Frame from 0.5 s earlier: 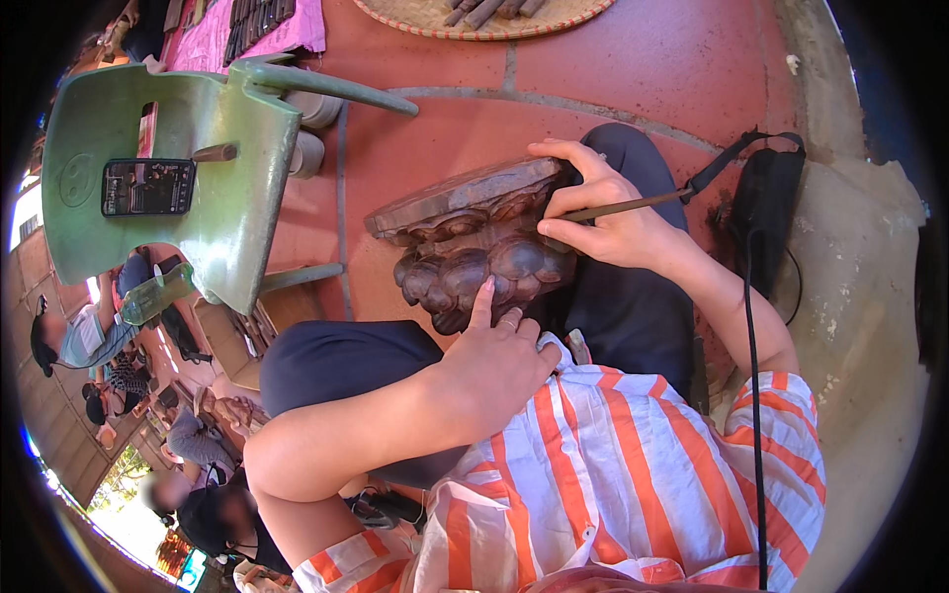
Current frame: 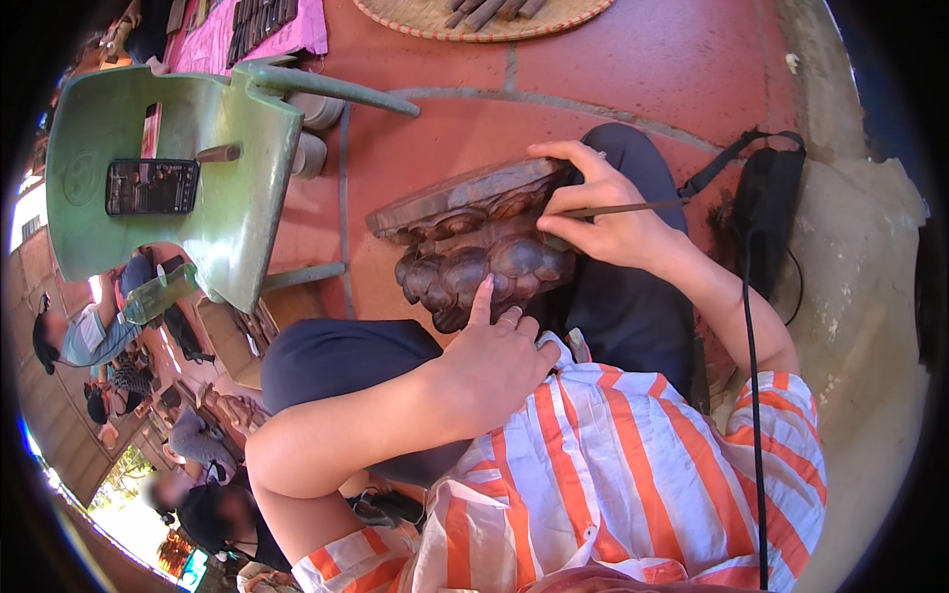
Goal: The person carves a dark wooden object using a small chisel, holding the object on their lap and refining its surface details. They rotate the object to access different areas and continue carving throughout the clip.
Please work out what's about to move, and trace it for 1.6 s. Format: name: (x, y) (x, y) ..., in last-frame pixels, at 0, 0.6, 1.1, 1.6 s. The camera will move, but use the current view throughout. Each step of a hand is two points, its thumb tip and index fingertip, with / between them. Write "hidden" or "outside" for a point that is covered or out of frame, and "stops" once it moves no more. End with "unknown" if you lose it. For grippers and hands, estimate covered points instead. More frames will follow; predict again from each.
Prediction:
right hand: (546, 223)/(555, 214) (550, 217)/(557, 209) (548, 212)/(557, 208) (556, 205)/(562, 203)

